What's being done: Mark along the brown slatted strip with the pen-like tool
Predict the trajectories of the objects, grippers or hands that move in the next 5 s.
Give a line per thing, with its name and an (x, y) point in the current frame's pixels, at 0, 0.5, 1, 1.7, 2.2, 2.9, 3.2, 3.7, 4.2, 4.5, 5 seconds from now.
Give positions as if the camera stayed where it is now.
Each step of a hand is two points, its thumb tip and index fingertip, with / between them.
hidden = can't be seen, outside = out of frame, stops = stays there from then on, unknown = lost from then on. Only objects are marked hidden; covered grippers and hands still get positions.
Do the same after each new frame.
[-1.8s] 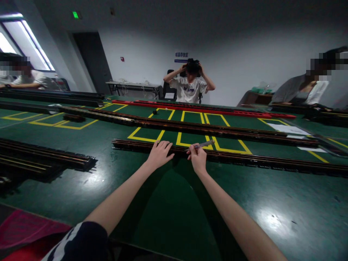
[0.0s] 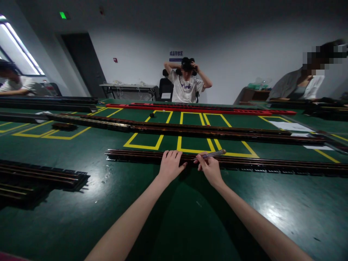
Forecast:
gray pen-like tool: (210, 155) (214, 158) (217, 156) (218, 157) (222, 155) stops
right hand: (196, 154)/(195, 158) (199, 156)/(198, 160) (202, 155)/(201, 158) (202, 157)/(203, 161) (207, 154)/(206, 158) stops

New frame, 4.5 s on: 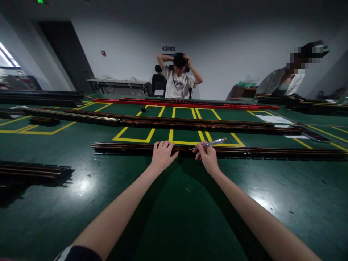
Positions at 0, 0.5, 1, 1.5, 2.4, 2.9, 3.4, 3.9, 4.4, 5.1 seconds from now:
brown slatted strip: (220, 152) (219, 152) (215, 152) (215, 152) (215, 152) (215, 152) (213, 152) (213, 152) (208, 151) (207, 152)
left hand: (178, 151)/(174, 145) (176, 150)/(176, 144) (170, 149)/(175, 144) (168, 150)/(175, 143) (168, 150)/(175, 144) (169, 150)/(175, 144) (169, 150)/(176, 144) (168, 150)/(175, 144) (165, 148)/(172, 142) (174, 149)/(175, 145)

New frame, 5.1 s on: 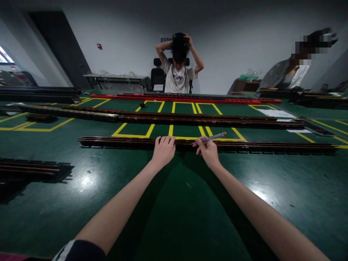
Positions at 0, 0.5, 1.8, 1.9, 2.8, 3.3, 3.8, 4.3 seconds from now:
brown slatted strip: (208, 146) (205, 146) (205, 146) (205, 146) (204, 146) (204, 146) (204, 146) (199, 145)
left hand: (174, 144)/(175, 140) (170, 145)/(175, 138) (170, 145)/(175, 138) (169, 145)/(175, 138) (170, 145)/(176, 138) (170, 145)/(175, 138) (170, 144)/(175, 138) (166, 144)/(170, 137)

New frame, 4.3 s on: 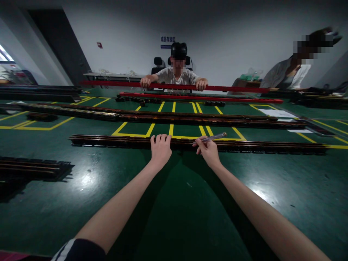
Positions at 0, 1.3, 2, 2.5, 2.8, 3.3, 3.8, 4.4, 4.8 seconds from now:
brown slatted strip: (200, 145) (199, 145) (194, 145) (190, 144) stops
left hand: (166, 144)/(171, 137) (176, 144)/(176, 139) (177, 143)/(180, 138) (171, 144)/(177, 138) (174, 143)/(181, 138) (182, 145)/(182, 138) stops

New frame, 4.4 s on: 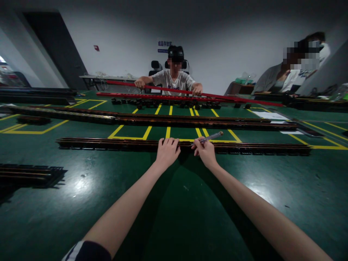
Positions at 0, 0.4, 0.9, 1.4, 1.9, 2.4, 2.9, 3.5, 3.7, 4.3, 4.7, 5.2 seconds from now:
brown slatted strip: (185, 146) (185, 146) (182, 146) (177, 145) (175, 145) stops
left hand: (179, 146)/(179, 141) (179, 146)/(179, 141) (177, 146)/(179, 141) (172, 146)/(178, 140) (169, 146)/(175, 139) (177, 145)/(178, 138) (179, 146)/(178, 140) unknown

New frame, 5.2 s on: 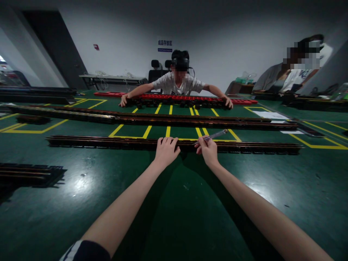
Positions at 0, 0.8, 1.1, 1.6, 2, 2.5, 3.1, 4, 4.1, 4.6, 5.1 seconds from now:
brown slatted strip: (174, 145) (171, 145) (169, 145) (164, 145) (161, 145) stops
left hand: (179, 146)/(178, 139) (178, 145)/(176, 141) (175, 145)/(177, 139) (171, 146)/(177, 139) (168, 146)/(174, 138) (176, 145)/(178, 139) (179, 146)/(178, 139) stops

